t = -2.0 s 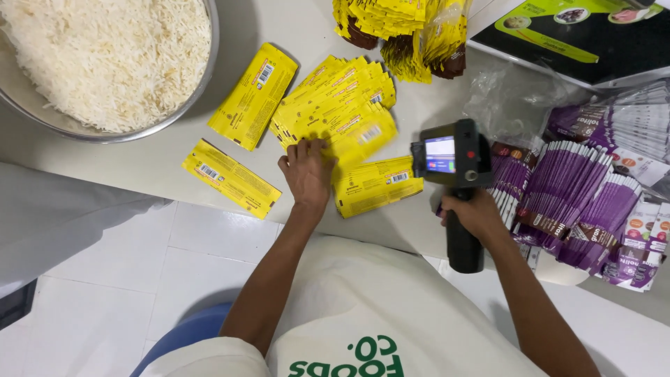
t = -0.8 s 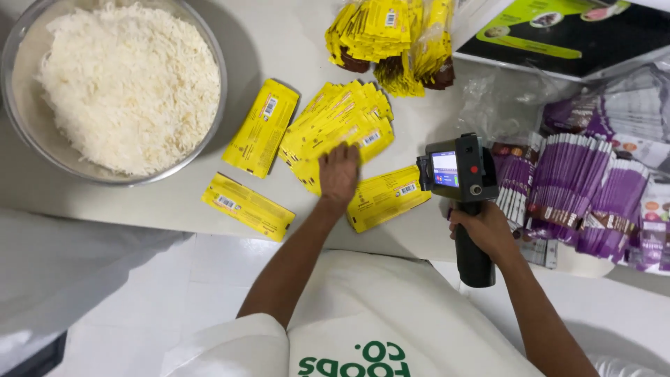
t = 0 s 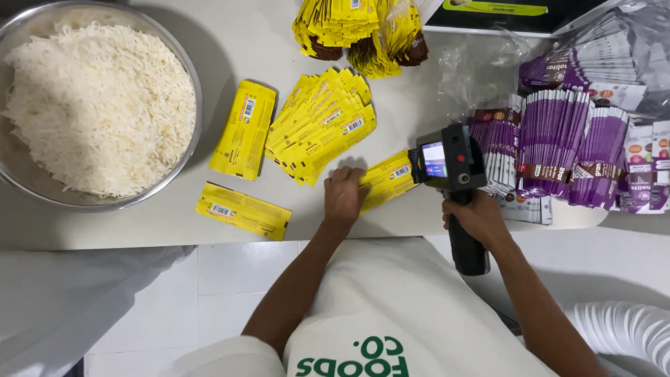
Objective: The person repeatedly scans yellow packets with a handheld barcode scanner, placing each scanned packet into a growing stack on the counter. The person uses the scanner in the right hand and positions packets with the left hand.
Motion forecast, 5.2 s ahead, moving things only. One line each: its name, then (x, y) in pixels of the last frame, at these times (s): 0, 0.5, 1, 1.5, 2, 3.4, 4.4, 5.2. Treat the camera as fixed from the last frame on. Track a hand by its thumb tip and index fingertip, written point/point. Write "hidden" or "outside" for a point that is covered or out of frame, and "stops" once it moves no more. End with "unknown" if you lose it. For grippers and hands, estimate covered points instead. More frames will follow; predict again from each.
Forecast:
black handheld scanner: (459, 180) (417, 176) (461, 160) (415, 170) (460, 156) (444, 163) (413, 175) (410, 174)
yellow packet with barcode: (381, 181) (377, 186) (374, 163) (340, 144) (340, 144) hidden hidden hidden
yellow packet with barcode: hidden hidden (385, 182) (385, 182) (383, 170) (336, 147) hidden hidden
left hand: (368, 188)/(363, 174) (368, 188)/(360, 181) (341, 170)/(339, 167) (366, 186)/(360, 177) (351, 178)/(347, 178) (346, 171)/(340, 167) (366, 190)/(361, 182) (367, 187)/(362, 178)
right hand: (430, 205)/(443, 215) (410, 202)/(417, 204) (441, 186)/(448, 195) (407, 197)/(413, 199) (439, 183)/(450, 193) (430, 192)/(438, 198) (410, 203)/(415, 209) (407, 202)/(414, 205)

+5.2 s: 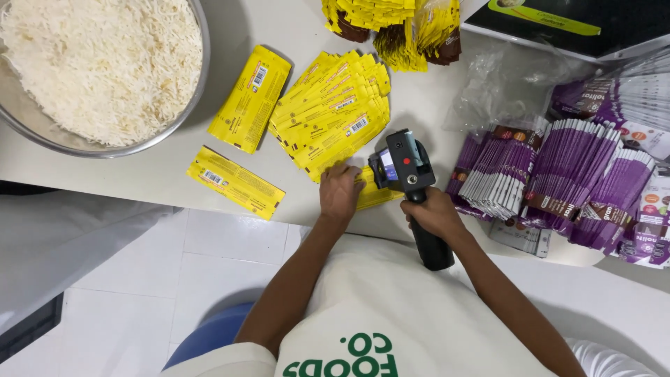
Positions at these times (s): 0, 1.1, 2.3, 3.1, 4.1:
black handheld scanner: (410, 180) (410, 179) (411, 180) (417, 182) (431, 179)
right hand: (400, 209)/(407, 213) (402, 208)/(407, 211) (403, 207)/(408, 212) (404, 209)/(410, 212) (415, 205)/(422, 209)

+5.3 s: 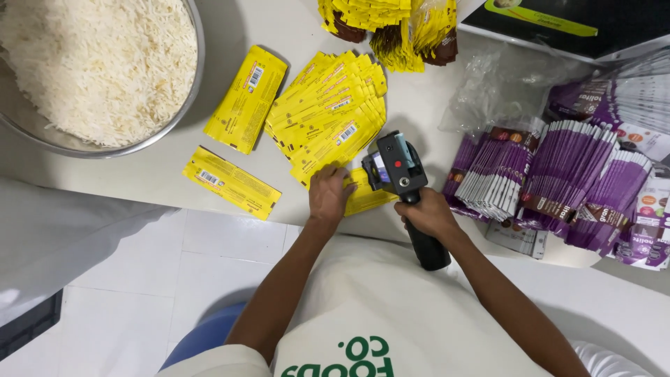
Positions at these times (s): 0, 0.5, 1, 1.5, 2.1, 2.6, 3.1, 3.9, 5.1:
black handheld scanner: (402, 182) (466, 168) (422, 181) (443, 174) (412, 181) (427, 181) (446, 174) (406, 184) (468, 178)
yellow packet with barcode: hidden hidden (373, 187) (378, 181) (342, 145) (342, 145) hidden hidden hidden
left hand: (354, 187)/(348, 178) (353, 186)/(348, 181) (354, 186)/(347, 175) (348, 182)/(344, 181) (359, 191)/(353, 183) (352, 180)/(347, 171) (356, 189)/(352, 183) (360, 189)/(354, 181) (326, 160)/(323, 156)
right hand: (396, 208)/(402, 212) (442, 195)/(453, 199) (406, 207)/(414, 213) (427, 200)/(432, 203) (403, 207)/(407, 211) (412, 209)/(418, 212) (430, 200)/(435, 204) (398, 212)/(404, 216) (443, 204)/(450, 215)

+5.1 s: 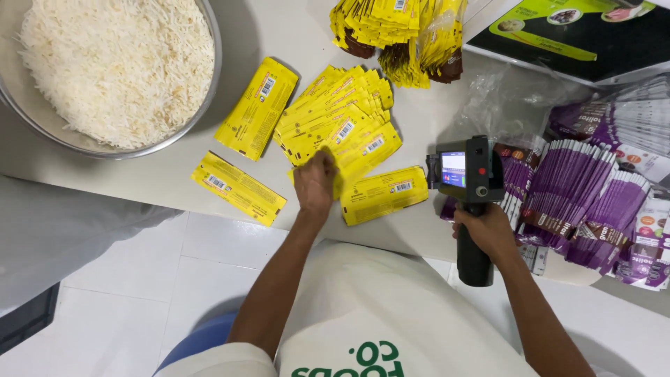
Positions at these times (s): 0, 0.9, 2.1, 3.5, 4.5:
black handheld scanner: (472, 192) (457, 201) (453, 199) (453, 194) (462, 198)
yellow packet with barcode: (360, 157) (372, 132) (372, 132) (372, 132) hidden
yellow packet with barcode: hidden (383, 197) (351, 156) hidden hidden
yellow packet with barcode: hidden hidden hidden (383, 197) (368, 173)
left hand: (333, 169)/(330, 165) (380, 217)/(372, 177) (332, 171)/(325, 164) (357, 197)/(354, 196) (335, 178)/(333, 179)
right hand: (447, 217)/(453, 227) (431, 223)/(443, 237) (426, 221)/(436, 238) (434, 215)/(439, 223) (438, 221)/(441, 233)

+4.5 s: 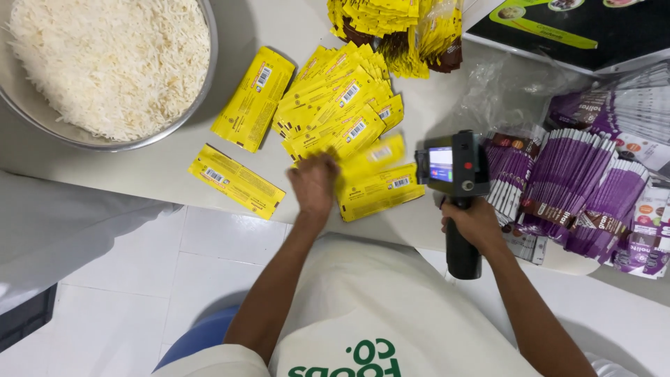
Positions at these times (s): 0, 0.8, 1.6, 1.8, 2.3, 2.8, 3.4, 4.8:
black handheld scanner: (460, 185) (456, 184) (404, 189) (435, 180) (415, 189) (454, 180) (407, 191) (461, 181)
yellow packet with barcode: (381, 193) (373, 177) (331, 164) (331, 164) (331, 164) hidden hidden hidden
left hand: (332, 168)/(330, 170) (339, 177)/(336, 177) (359, 192)/(355, 182) (356, 189)/(354, 183) (361, 193)/(356, 180) (358, 192)/(353, 185) (362, 197)/(357, 188) (359, 193)/(356, 182)
right hand: (436, 209)/(439, 221) (437, 206)/(439, 215) (396, 215)/(402, 220) (422, 206)/(427, 209) (403, 217)/(408, 222) (438, 205)/(442, 206) (400, 219)/(405, 223) (443, 207)/(448, 212)

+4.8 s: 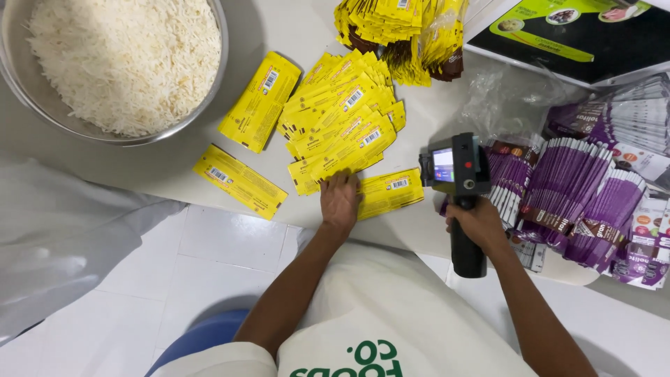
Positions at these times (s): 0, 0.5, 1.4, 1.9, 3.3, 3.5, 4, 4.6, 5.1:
black handheld scanner: (462, 185) (427, 194) (415, 193) (457, 182) (450, 187) (419, 193) (460, 187) (452, 193) (442, 193)
yellow packet with barcode: hidden hidden hidden hidden (380, 195) (380, 195) (375, 175) (358, 147) (355, 141)
left hand: (361, 196)/(358, 185) (365, 197)/(359, 186) (364, 197)/(361, 184) (363, 195)/(359, 185) (350, 175)/(344, 163) (362, 199)/(358, 190) (342, 173)/(336, 164) (352, 152)/(343, 125) (368, 187)/(361, 174)
right hand: (444, 211)/(449, 216) (412, 219)/(419, 228) (403, 217)/(408, 222) (440, 208)/(443, 213) (432, 212)/(437, 218) (407, 219)/(413, 222) (433, 210)/(441, 221) (431, 218)/(438, 222) (421, 214)/(428, 228)

